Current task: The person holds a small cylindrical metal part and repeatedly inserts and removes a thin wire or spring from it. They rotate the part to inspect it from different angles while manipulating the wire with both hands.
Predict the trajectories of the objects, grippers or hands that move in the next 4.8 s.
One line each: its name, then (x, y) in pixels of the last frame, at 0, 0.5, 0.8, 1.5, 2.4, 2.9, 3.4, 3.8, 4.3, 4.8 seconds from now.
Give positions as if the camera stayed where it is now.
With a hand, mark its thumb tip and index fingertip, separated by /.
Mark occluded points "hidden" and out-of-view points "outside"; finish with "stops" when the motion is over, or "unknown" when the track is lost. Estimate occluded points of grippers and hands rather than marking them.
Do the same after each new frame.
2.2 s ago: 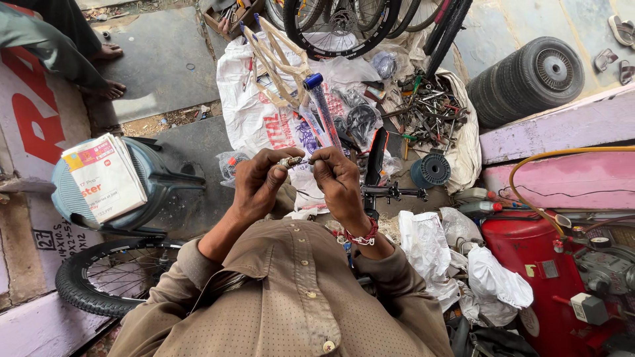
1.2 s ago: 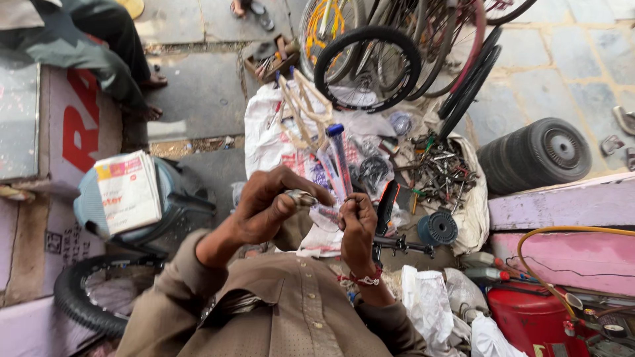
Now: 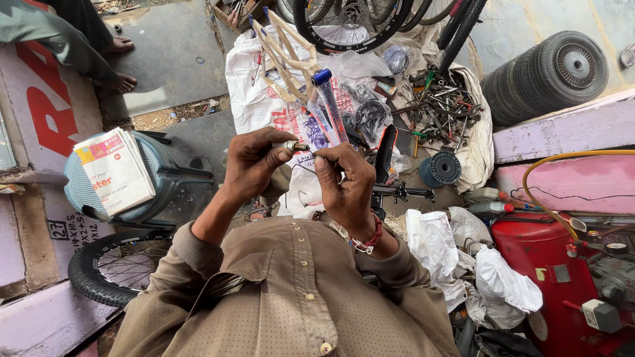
metal spark plug: (295, 146) (297, 151) (294, 151) (297, 161) (300, 172) (306, 177) (318, 170) (318, 184) (309, 159) (264, 132)
thin bent wire: (313, 158) (317, 158) (310, 163) (307, 172) (310, 174) (314, 184) (326, 168) (322, 167) (315, 165) hidden
olive-grey rag: (277, 184) (279, 182) (274, 179) (229, 149) (272, 214) (270, 161) (306, 207) (288, 184) (296, 198) (196, 153)
left hand: (292, 155)/(293, 140) (296, 160)/(293, 143) (294, 158)/(292, 142) (290, 164)/(294, 154) (298, 174)/(296, 179) (302, 181)/(300, 188) (316, 176)/(312, 176) (316, 186)/(318, 194) (304, 160)/(308, 174) (263, 137)/(260, 126)
right hand: (319, 157)/(319, 157) (322, 158)/(321, 158) (320, 163)/(320, 158) (323, 170)/(319, 166) (324, 171)/(324, 172) (327, 175)/(325, 174) (328, 162)/(330, 168) (335, 175)/(337, 176) (325, 152)/(327, 155) (333, 144)/(333, 144)

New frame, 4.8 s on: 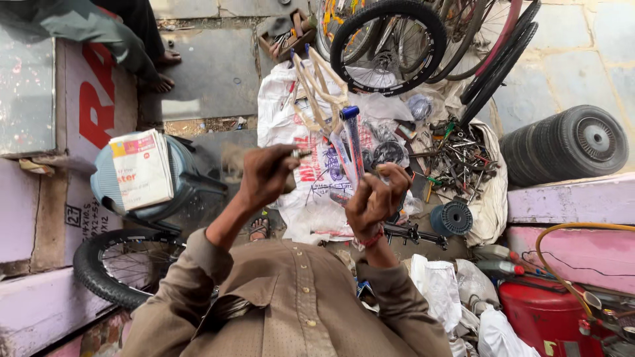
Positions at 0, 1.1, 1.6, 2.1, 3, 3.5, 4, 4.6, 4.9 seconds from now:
metal spark plug: (300, 154) (304, 173) (306, 183) (300, 195) (286, 163) (292, 165) (297, 173) (299, 177) (302, 177)
thin bent wire: hidden (310, 186) (318, 190) (312, 192) (312, 180) (304, 177) (306, 173) (311, 189) (317, 184)
olive-grey rag: (234, 164) (285, 195) (242, 170) (276, 232) (280, 224) (286, 202) stops
left hand: (298, 159)/(297, 148) (301, 178)/(302, 163) (302, 190)/(301, 178) (292, 189)/(290, 209) (274, 161)/(280, 185) (282, 163)/(292, 181) (287, 170)/(296, 187) (291, 173)/(295, 189) (297, 179)/(296, 177)
right hand: (366, 175)/(366, 175) (321, 180)/(322, 181) (326, 185)/(328, 186) (323, 200)/(318, 193) (320, 170)/(318, 174) (311, 172)/(310, 166) (314, 173)/(312, 171) (317, 176)/(316, 175) (324, 178)/(322, 178)

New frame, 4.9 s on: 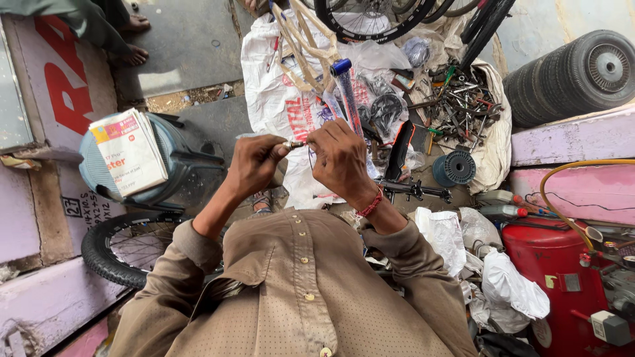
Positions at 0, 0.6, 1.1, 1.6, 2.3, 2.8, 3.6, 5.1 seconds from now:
metal spark plug: (293, 144) (299, 148) (300, 166) (300, 157) (296, 151) (301, 154) (299, 158) (294, 155)
olive-grey rag: (277, 177) (282, 181) (282, 206) (281, 193) (277, 188) (289, 197) (288, 195) (281, 194)
left hand: (287, 147)/(287, 144) (293, 152)/(292, 157) (296, 160)/(290, 183) (290, 153)/(290, 177) (286, 149)/(288, 171) (289, 151)/(288, 177) (286, 158)/(285, 182) (281, 154)/(284, 178)
right hand: (315, 143)/(313, 143) (321, 148)/(317, 145) (321, 157)/(316, 152) (325, 164)/(318, 155) (328, 157)/(324, 154) (321, 166)/(318, 152) (328, 162)/(322, 155) (327, 158)/(320, 152)

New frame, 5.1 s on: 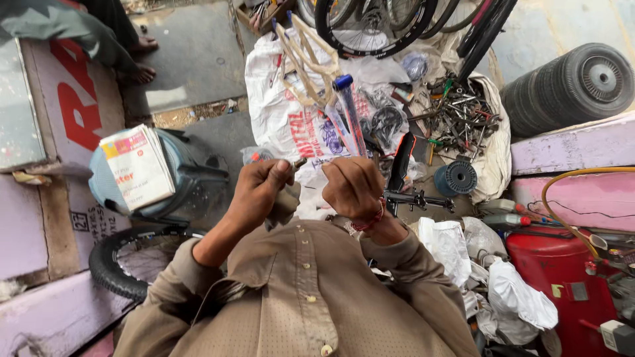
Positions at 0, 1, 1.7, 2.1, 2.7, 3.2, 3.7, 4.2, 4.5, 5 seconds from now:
metal spark plug: (298, 165) (294, 160) (290, 162) (288, 163) (290, 163) (288, 164) (283, 159) (289, 157) (284, 155) (284, 155)
thin bent wire: (315, 163) (304, 166) (300, 156) (302, 161) (306, 167) (304, 161) (302, 155) (299, 159) (311, 163) (301, 163)
olive-grey rag: (285, 203) (282, 200) (283, 201) (280, 200) (279, 202) (281, 201) (276, 199) (229, 169) stops
left hand: (285, 164)/(287, 187) (276, 161)/(282, 183) (277, 159)/(282, 183) (277, 164)/(281, 186) (273, 165)/(281, 187) (275, 163)/(281, 184) (287, 169)/(280, 158) (290, 162)/(281, 154) (282, 159)/(277, 151) (279, 156)/(275, 152)
right hand: (329, 167)/(322, 161) (319, 163)/(311, 156) (322, 168)/(314, 157) (319, 165)/(314, 155) (318, 168)/(313, 156) (317, 161)/(308, 149) (318, 157)/(318, 152) (315, 168)/(310, 157) (316, 173)/(312, 157) (311, 170)/(306, 154)

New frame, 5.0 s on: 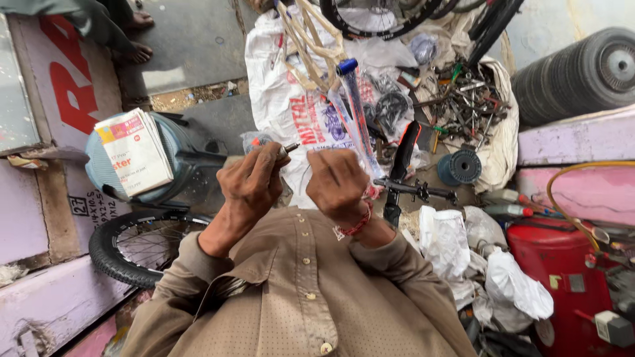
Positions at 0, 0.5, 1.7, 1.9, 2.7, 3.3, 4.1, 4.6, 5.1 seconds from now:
thin bent wire: (305, 159) (295, 170) (310, 156) (313, 153) (300, 162) (300, 168) (298, 169) (306, 186) (299, 159)
olive-grey rag: (232, 163) (281, 199) (230, 167) hidden hidden (272, 207) (238, 186) (218, 174) (219, 177)
right hand: (315, 165)/(310, 150) (313, 166)/(305, 152) (314, 163)/(311, 150) (316, 165)/(317, 151) (313, 167)/(306, 156) (331, 168)/(325, 158) (309, 171)/(304, 161) (317, 166)/(311, 152) (317, 162)/(307, 153)

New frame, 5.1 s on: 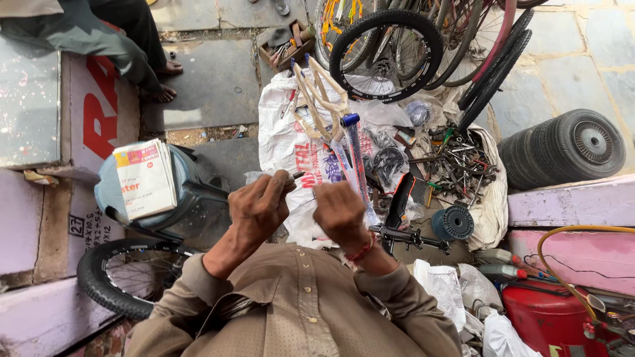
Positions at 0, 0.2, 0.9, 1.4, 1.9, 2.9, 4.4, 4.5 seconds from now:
metal spark plug: (296, 177) (301, 181) (300, 183) (287, 178) (283, 175) (288, 174) (288, 165) (292, 167)
thin bent wire: (310, 190) (306, 193) (295, 204) (317, 187) (316, 210) (347, 204) hidden hidden
olive-grey rag: (234, 200) (234, 201) (233, 205) (281, 212) (278, 212) (280, 212) (287, 208) (289, 209)
left hand: (292, 183)/(288, 180) (292, 184)/(292, 179) (291, 186)/(291, 182) (291, 187)/(284, 175) (286, 183)/(281, 173) (290, 183)/(286, 174) (290, 172)/(291, 167) (298, 176)/(292, 167)
right hand: (326, 195)/(318, 185) (322, 197)/(315, 187) (323, 201)/(315, 188) (325, 192)/(326, 185) (334, 210)/(336, 206) (379, 194)/(381, 186) (440, 194)/(430, 191) (394, 179)/(387, 184)

